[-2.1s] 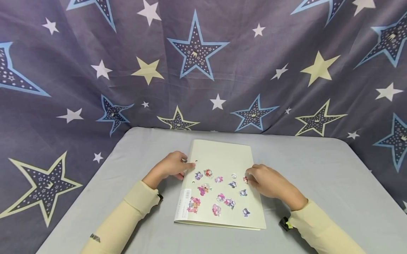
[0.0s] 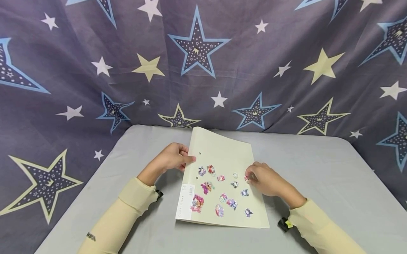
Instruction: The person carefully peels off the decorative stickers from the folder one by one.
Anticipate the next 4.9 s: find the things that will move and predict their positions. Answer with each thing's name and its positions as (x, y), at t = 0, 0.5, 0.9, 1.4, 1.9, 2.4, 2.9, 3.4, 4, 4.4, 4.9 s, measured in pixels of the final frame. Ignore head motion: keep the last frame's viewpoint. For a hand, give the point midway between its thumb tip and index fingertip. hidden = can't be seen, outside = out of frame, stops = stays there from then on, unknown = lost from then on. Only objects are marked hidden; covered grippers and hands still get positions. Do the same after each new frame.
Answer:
red and pink cartoon sticker: (247, 180) (247, 180) (247, 180) (246, 180) (247, 179) (248, 177) (251, 176) (257, 177) (270, 174) stops
right hand: (242, 179) (242, 181) (242, 181) (243, 180) (243, 179) (244, 179) (249, 176) (255, 175) (266, 176) (259, 179) (250, 187)

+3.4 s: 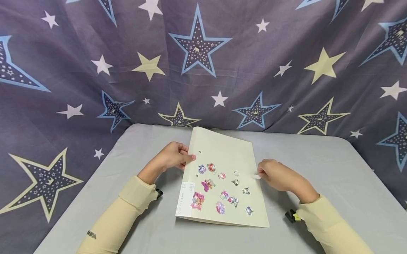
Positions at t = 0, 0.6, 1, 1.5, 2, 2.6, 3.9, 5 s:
red and pink cartoon sticker: (257, 176) (270, 173) stops
right hand: (255, 174) (266, 175) (259, 178) (250, 186) (247, 192) (243, 190) (243, 189) (252, 179)

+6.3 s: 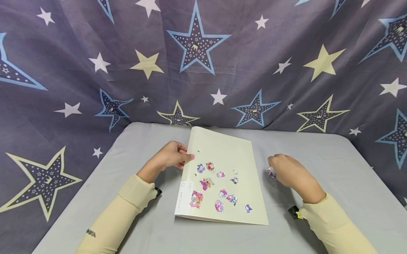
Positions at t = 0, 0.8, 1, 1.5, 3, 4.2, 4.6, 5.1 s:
right hand: (270, 168) (250, 175) (245, 176) (235, 181) (230, 182) (232, 180) stops

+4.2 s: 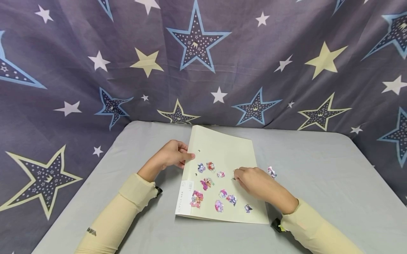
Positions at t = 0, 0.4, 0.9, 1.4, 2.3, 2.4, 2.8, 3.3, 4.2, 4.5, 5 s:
right hand: (233, 179) (233, 178) (234, 178) (239, 172) (268, 165) (267, 165) (260, 165) (242, 167) (232, 170) stops

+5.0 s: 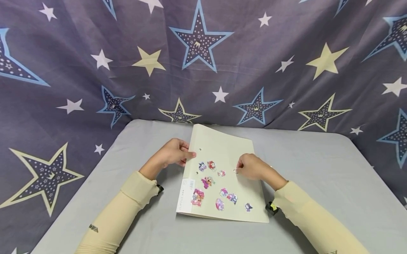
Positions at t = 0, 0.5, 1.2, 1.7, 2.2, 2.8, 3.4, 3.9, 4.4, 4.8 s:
small white cartoon sticker: (236, 170) (236, 169) (237, 168) (238, 168) (241, 168) (259, 162) (255, 161) (252, 161) (253, 161) (260, 160)
right hand: (232, 170) (233, 169) (235, 167) (236, 168) (240, 167) (260, 161) (256, 160) (247, 160) (249, 160) (258, 160)

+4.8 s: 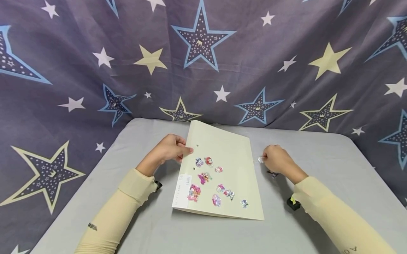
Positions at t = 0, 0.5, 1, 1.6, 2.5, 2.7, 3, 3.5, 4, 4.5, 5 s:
purple pointy-eared cartoon sticker: (245, 203) (245, 203) (245, 203) (243, 204) (243, 205) (243, 205) (244, 205) (244, 205) (245, 204) (249, 203) (261, 192)
right hand: (259, 159) (263, 159) (247, 182) (239, 203) (241, 202) (242, 201) (243, 201) (244, 203) (247, 202) (251, 200) (262, 190)

